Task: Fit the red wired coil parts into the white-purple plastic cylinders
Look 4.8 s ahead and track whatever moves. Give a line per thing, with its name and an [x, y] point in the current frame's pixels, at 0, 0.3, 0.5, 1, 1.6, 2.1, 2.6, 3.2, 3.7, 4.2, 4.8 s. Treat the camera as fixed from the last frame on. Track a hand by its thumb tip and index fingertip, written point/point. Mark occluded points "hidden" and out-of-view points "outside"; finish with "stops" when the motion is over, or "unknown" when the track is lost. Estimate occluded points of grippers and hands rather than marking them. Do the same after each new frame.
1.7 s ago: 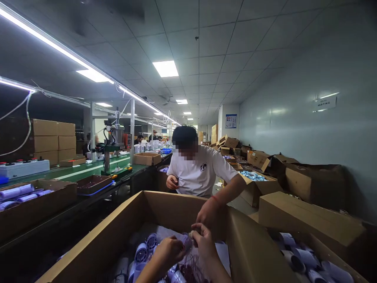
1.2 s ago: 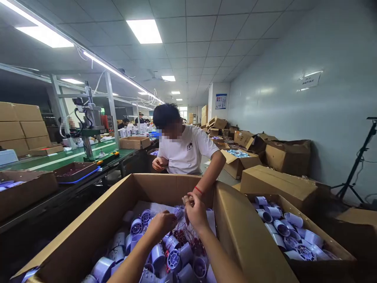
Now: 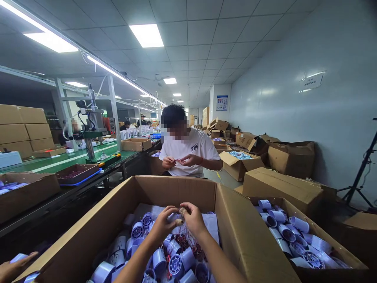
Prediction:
white-purple plastic cylinder: [174, 218] [163, 209] [161, 209] [164, 210] [166, 209] [166, 209] [166, 209] [167, 210] hidden hidden hidden
red wired coil part: [182, 212] [190, 203] [185, 204] [174, 219] [170, 221] [170, 221] [169, 221] [172, 221] [173, 217] stops
left hand: [182, 218]/[180, 213] [159, 198]/[166, 204] [157, 199]/[160, 204] [160, 200]/[163, 207] [160, 201]/[168, 202] [164, 207]/[164, 202] [167, 209]/[164, 201] [164, 205]/[165, 201] unknown
right hand: [180, 206]/[179, 205] [188, 200]/[187, 197] [188, 203]/[185, 199] [174, 217]/[172, 214] [170, 221]/[169, 218] [170, 221]/[169, 219] [169, 222]/[169, 219] [169, 220]/[170, 218] [173, 218]/[170, 216] [173, 215]/[170, 212] [173, 214]/[172, 217]

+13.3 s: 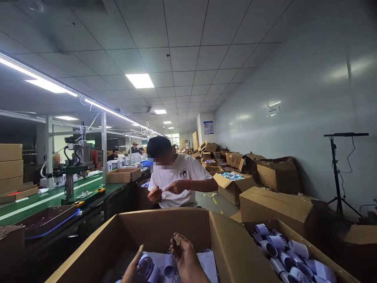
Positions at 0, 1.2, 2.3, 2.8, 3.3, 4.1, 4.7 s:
white-purple plastic cylinder: [147, 269] [151, 254] [157, 250] [157, 255] [160, 256] [160, 260] [169, 264]
red wired coil part: [174, 244] [166, 257] [163, 264] [163, 260] [160, 257] [160, 261] [169, 264]
left hand: [146, 248]/[146, 258] [156, 259]/[153, 242] [156, 266]/[156, 240] [158, 263]/[158, 245] [158, 266]/[161, 248] [160, 261]/[164, 246] [169, 265]/[172, 253]
right hand: [175, 236]/[176, 237] [166, 255]/[166, 252] [161, 260]/[162, 254] [156, 262]/[161, 253] [160, 263]/[158, 260] [162, 258]/[165, 248] [168, 270]/[165, 253]

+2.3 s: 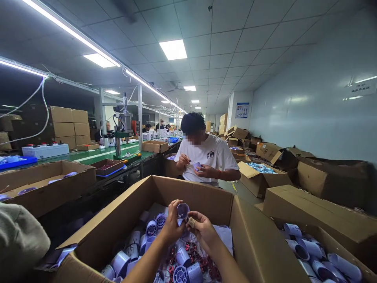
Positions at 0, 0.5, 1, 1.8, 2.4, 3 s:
white-purple plastic cylinder: [183, 211] [183, 214] [185, 215] [186, 219] [193, 224] [189, 218]
left hand: [182, 221]/[183, 202] [183, 219]/[184, 207] [183, 222]/[187, 210] [186, 219]/[190, 210] [193, 224]/[197, 217] [184, 225]/[192, 213]
right hand: [189, 219]/[188, 215] [184, 219]/[187, 213] [186, 221]/[184, 218] [188, 217]/[191, 212] [192, 228]/[190, 215] [186, 219]/[187, 209]

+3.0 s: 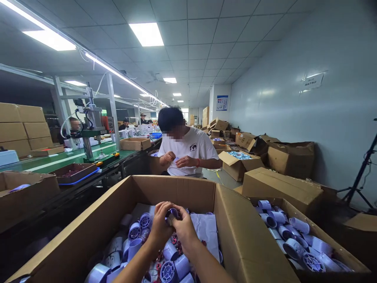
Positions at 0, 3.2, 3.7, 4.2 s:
left hand: [168, 223]/[175, 209] [167, 229]/[165, 227] [167, 233]/[167, 228] [161, 248]/[162, 247]

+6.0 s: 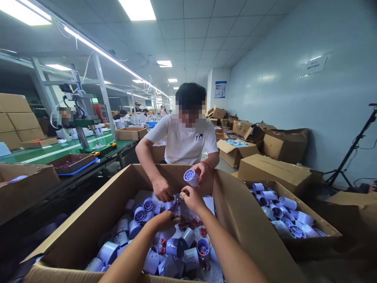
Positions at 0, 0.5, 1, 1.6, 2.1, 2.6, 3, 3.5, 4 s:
white-purple plastic cylinder: hidden [174, 222] [169, 207] [164, 193] [165, 195] [166, 196] [166, 194] [168, 196] [171, 196]
red wired coil part: [182, 196] [180, 206] [184, 194] [180, 190] [173, 202] [173, 203] [171, 205] [172, 202] [172, 199]
right hand: [182, 195]/[179, 193] [177, 214]/[172, 210] [181, 190]/[182, 188] [181, 190]/[181, 186] [172, 204]/[173, 200] [169, 207]/[171, 202] [169, 209]/[170, 204] [170, 202]/[169, 199] [171, 200]/[168, 199]

